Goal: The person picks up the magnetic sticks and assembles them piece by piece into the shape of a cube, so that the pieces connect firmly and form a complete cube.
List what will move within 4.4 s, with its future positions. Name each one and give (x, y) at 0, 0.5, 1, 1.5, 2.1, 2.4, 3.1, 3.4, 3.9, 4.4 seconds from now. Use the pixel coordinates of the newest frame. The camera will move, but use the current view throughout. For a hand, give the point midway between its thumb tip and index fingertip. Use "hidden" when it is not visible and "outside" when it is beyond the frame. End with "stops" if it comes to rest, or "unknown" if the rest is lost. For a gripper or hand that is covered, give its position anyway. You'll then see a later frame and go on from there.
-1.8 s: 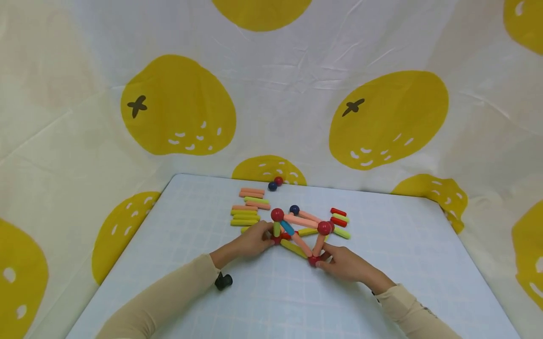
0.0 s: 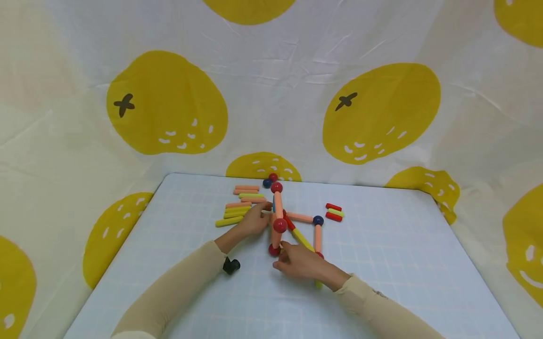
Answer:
short light green magnetic stick: (319, 284) (318, 278) (321, 269) (326, 267) (340, 232) (335, 225) stops
right hand: (275, 262) (320, 268) (321, 279) (328, 273) (340, 240) (338, 232) (325, 226) (311, 221) (283, 208) (280, 207)

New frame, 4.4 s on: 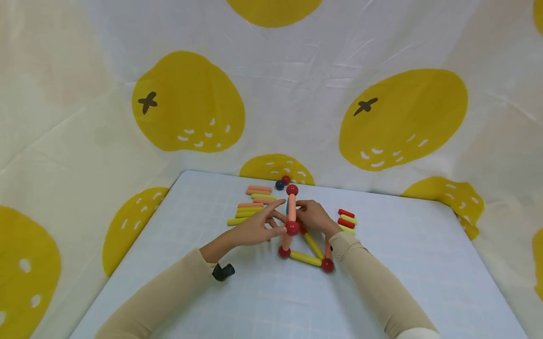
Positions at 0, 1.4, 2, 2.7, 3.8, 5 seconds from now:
bunch of pink, green and yellow sticks: (263, 197) (265, 200) (259, 226) (264, 240) (285, 304) (281, 314)
bunch of yellow and pink sticks: (249, 210) (249, 210) (228, 244) (220, 238) (220, 238) (219, 244)
left hand: (286, 215) (264, 204) (260, 228) (265, 246) (288, 314) (218, 253)

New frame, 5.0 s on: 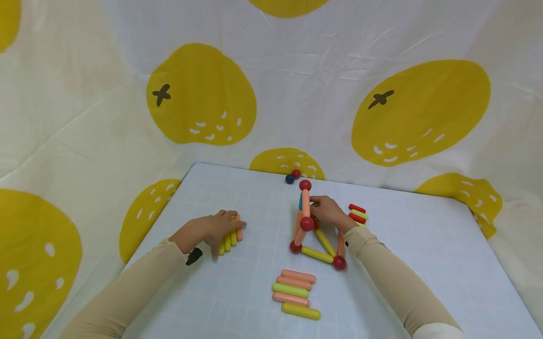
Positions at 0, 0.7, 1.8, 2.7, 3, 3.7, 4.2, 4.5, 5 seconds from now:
magnetic stick-and-ball cube frame: (314, 230) (314, 230) (314, 230) (317, 230) (308, 226) (297, 217) stops
long pink magnetic stick: (298, 276) (298, 276) (298, 276) (298, 276) (298, 276) (298, 276) (298, 276) (335, 281) (334, 272)
long yellow magnetic stick: hidden (256, 253) (280, 284) (280, 284) (280, 284) (280, 284) (280, 284) (280, 284) (285, 283)
bunch of yellow and pink sticks: (232, 235) (258, 242) (284, 267) stops
left hand: (230, 244) (255, 251) (293, 245) (302, 242) (293, 242) (279, 204) (283, 202) stops
right hand: (307, 205) (307, 206) (306, 206) (345, 240) (332, 237) (321, 227) (333, 267) (326, 288) (329, 285)

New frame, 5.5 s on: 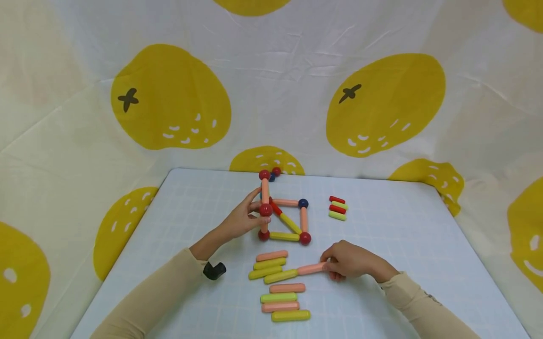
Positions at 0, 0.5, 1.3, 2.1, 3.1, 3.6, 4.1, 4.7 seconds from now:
long pink magnetic stick: (313, 268) (317, 258) (306, 221) (292, 213) (291, 213) (289, 211) stops
left hand: (266, 202) (265, 203) (268, 202) (264, 197) (255, 181) (279, 213) (276, 215) (275, 216)
right hand: (322, 272) (325, 264) (315, 229) (300, 221) (298, 219) (298, 214) (300, 214) (285, 176)

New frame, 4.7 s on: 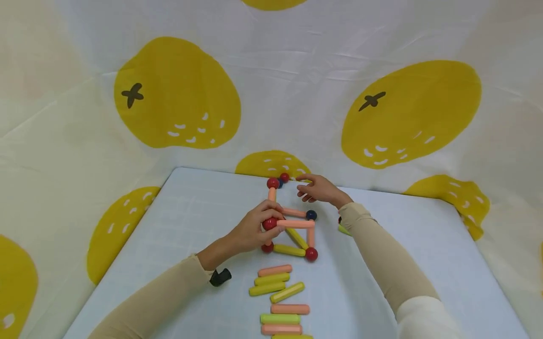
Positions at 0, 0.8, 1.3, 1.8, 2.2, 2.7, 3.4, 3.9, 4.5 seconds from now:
dark blue magnetic ball: (279, 183) (280, 181) (286, 180) (307, 189) (324, 212) (325, 227) (328, 232) stops
right hand: (295, 183) (274, 184) (281, 181) (304, 190) (321, 213) (321, 228) (325, 232) (315, 282) (296, 295)

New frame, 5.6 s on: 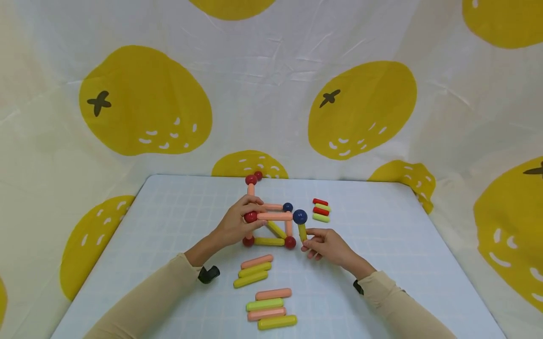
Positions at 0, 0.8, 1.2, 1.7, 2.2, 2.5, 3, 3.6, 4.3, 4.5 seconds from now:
magnetic stick-and-ball cube frame: (269, 218) (269, 217) (270, 216) (266, 205) stops
short light green magnetic stick: (321, 218) (321, 218) (321, 218) (321, 218) (320, 218) (318, 221) (307, 228) (263, 219) stops
long pink magnetic stick: (275, 216) (274, 216) (275, 214) (271, 201) stops
dark blue magnetic ball: (300, 217) (298, 216) (298, 215) (292, 200) stops
long yellow magnetic stick: (303, 234) (294, 231) (293, 231) (288, 215) (288, 215) (289, 216) (288, 216) (291, 210) stops
left hand: (268, 219) (266, 219) (265, 218) (262, 206) (262, 205) (260, 206) (260, 207) (259, 208) (263, 209) (263, 208)
right hand: (302, 240) (291, 239) (287, 242) (285, 229) (324, 221) (322, 227) (309, 234) (262, 226) (257, 225) (262, 228)

